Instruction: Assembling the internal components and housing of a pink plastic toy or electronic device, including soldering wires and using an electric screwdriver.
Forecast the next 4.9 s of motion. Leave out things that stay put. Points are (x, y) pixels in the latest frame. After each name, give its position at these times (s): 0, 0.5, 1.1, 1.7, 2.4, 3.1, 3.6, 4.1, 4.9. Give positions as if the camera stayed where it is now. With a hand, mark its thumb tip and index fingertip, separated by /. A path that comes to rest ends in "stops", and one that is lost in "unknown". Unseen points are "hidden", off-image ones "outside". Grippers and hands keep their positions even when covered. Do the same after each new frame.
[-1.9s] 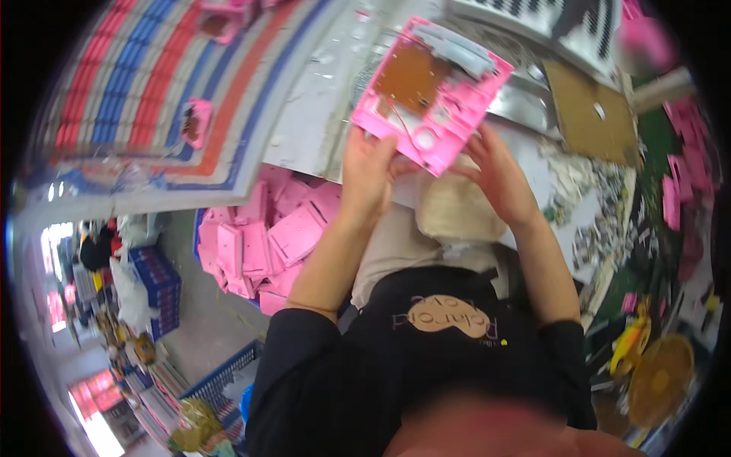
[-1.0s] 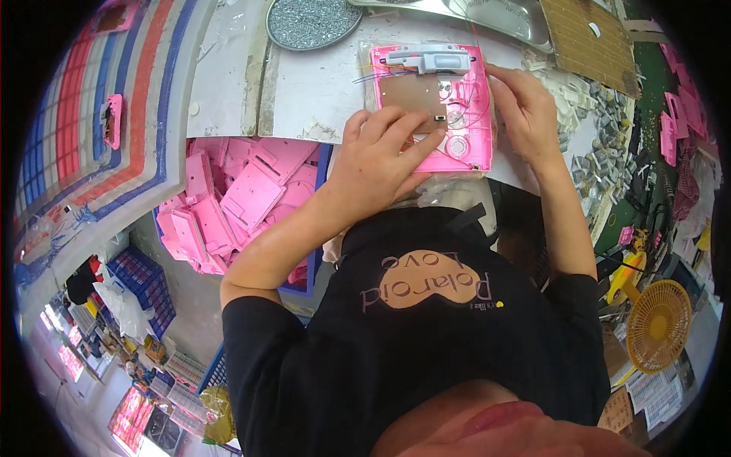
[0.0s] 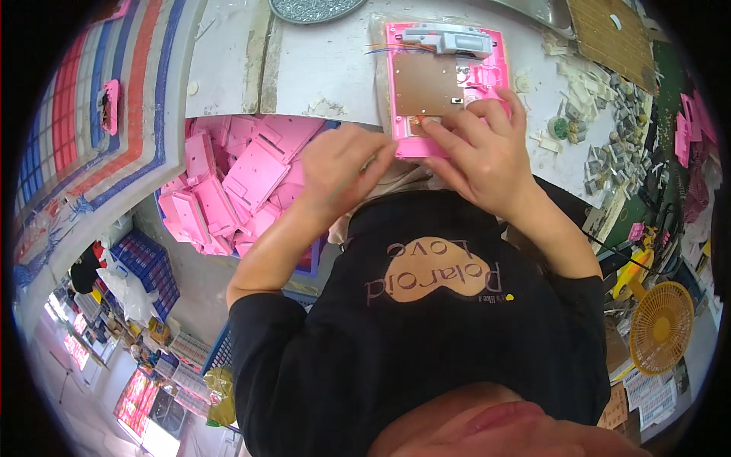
left hand: (398, 157)/(398, 151) (410, 174)/(406, 162) (403, 170)/(417, 159) (384, 180)/(411, 168) (399, 159)/(407, 146) (411, 179)/(416, 171) (421, 194)/(423, 190) (395, 216)/(400, 200) (383, 144)/(395, 126)
right hand: (437, 156)/(433, 127) (422, 161)/(419, 136) (447, 164)/(438, 145) unknown

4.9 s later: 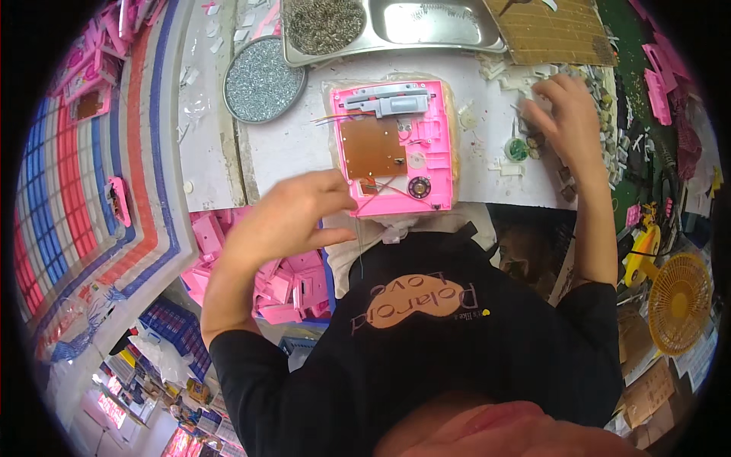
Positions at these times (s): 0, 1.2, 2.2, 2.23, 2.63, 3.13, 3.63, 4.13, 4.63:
white plastic latch with spring: hidden (465, 187) (515, 182) (515, 183) (508, 173) (424, 161) (427, 154) (425, 155) (434, 152)
left hand: (349, 220)/(354, 202) (407, 169)/(416, 164) (423, 168)/(426, 162) (424, 172)/(427, 165) (431, 164)/(423, 157) (405, 142)/(396, 140) (406, 148)/(399, 145) (410, 172)/(408, 163) (414, 177)/(417, 165)
right hand: (529, 99)/(540, 88) (470, 199)/(469, 173) (511, 199)/(519, 168) (511, 199)/(519, 169) (504, 188)/(510, 161) (450, 169)/(445, 153) (442, 163)/(438, 145) (431, 158)/(430, 143) (530, 124)/(533, 110)

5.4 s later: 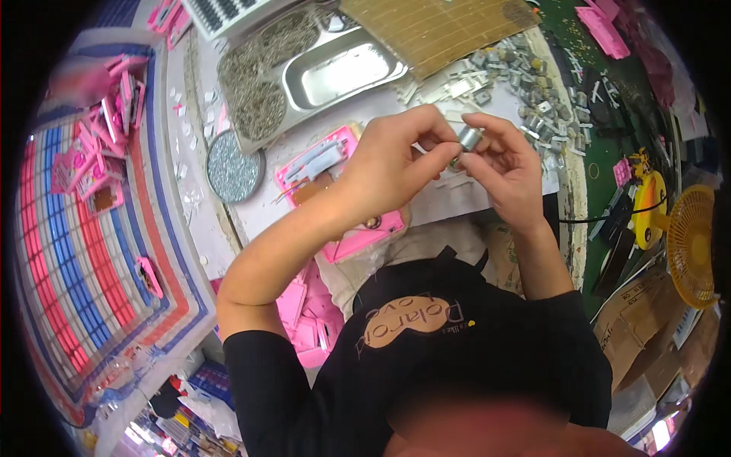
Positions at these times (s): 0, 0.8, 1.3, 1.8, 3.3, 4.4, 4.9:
small silver motor: (469, 137) (518, 156) (511, 160) (467, 154) (393, 218) (374, 210) (376, 190)
left hand: (455, 147)/(450, 144) (496, 3)/outside (517, 14)/outside (521, 12)/(511, 7) (379, 227)/(371, 220) (370, 222)/(358, 219) (365, 206)/(354, 201)
right hand: (464, 160)/(464, 118) (511, 178)/(514, 136) (505, 180)/(507, 140) (478, 160)/(460, 142) (394, 206)/(376, 171) (399, 211)/(376, 203) (398, 193)/(377, 183)

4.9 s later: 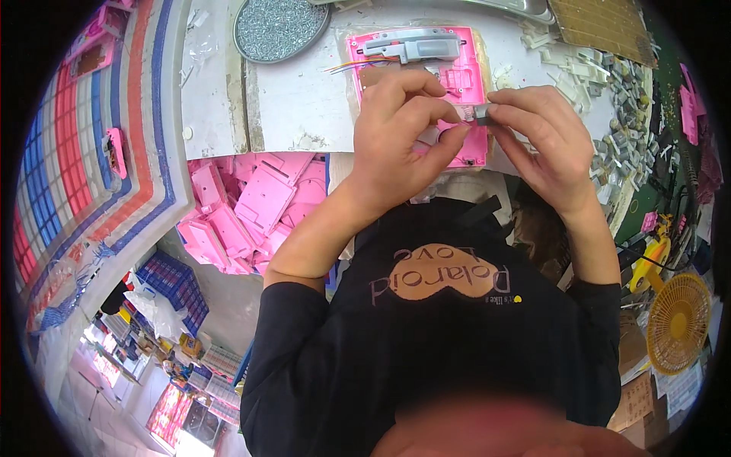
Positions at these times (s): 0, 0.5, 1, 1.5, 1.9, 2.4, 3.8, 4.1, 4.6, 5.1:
small silver motor: (482, 113) (477, 126) (492, 102) (466, 80) (466, 76) hidden hidden hidden (462, 77) (462, 77)
left hand: (453, 124)/(449, 112) (457, 137)/(457, 126) (450, 132)/(447, 108) (376, 86)/(366, 73) (409, 111)/(405, 107) (409, 110)/(404, 110) (431, 90)/(437, 66) (451, 79)/(453, 70) (442, 86)/(441, 80) (454, 88)/(450, 85)
right hand: (499, 128)/(497, 107) (494, 141)/(492, 122) (505, 115)/(504, 92) (478, 91)/(471, 67) (476, 87)/(471, 66) (445, 96)/(422, 77) (455, 80)/(451, 68) (472, 88)/(473, 73) (538, 110)/(542, 101) (692, 214)/(690, 206)

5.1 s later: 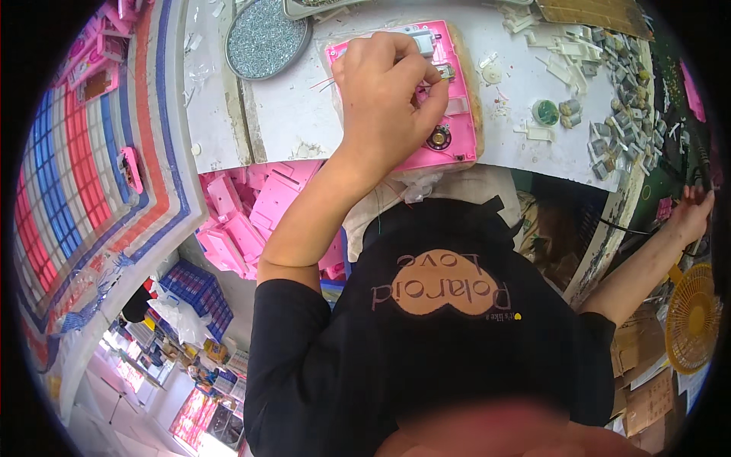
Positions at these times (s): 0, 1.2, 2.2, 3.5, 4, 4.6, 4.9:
black soldering iron: hidden (533, 142) (546, 141) (545, 139) (545, 133) (535, 129) (532, 127)
right hand: (707, 195)/(704, 187) (511, 138)/(519, 113) (531, 142)/(543, 114) (531, 142)/(542, 115) (530, 134)/(542, 108) (515, 126)/(526, 102) (513, 126)/(521, 102)

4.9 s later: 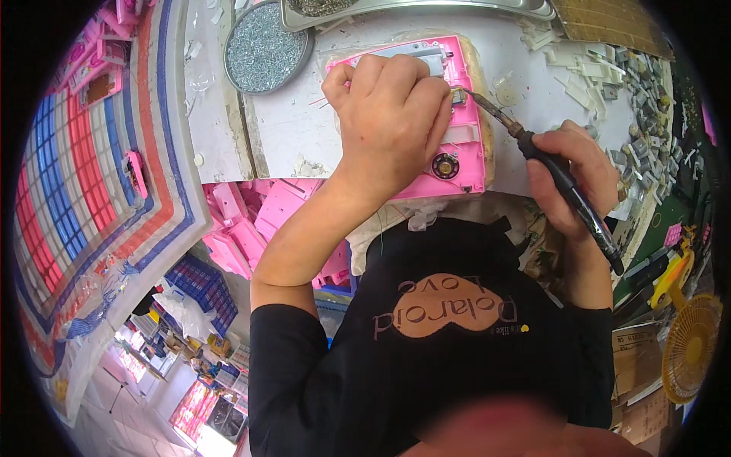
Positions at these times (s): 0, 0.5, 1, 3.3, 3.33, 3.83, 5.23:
black soldering iron: (547, 162) (544, 160) (552, 160) (472, 67) (465, 64) (450, 66) (501, 153)
left hand: (442, 96)/(441, 93) (444, 97)/(439, 97) (440, 97)/(444, 89) (403, 83)/(401, 80) (403, 84)/(401, 80) (396, 88)/(396, 83) (397, 93)/(388, 93)
right hand: (527, 159)/(538, 135) (523, 157)/(534, 133) (532, 155)/(543, 129) (436, 89)/(422, 16) (429, 87)/(414, 14) (413, 80)/(389, 18) (489, 150)/(483, 130)

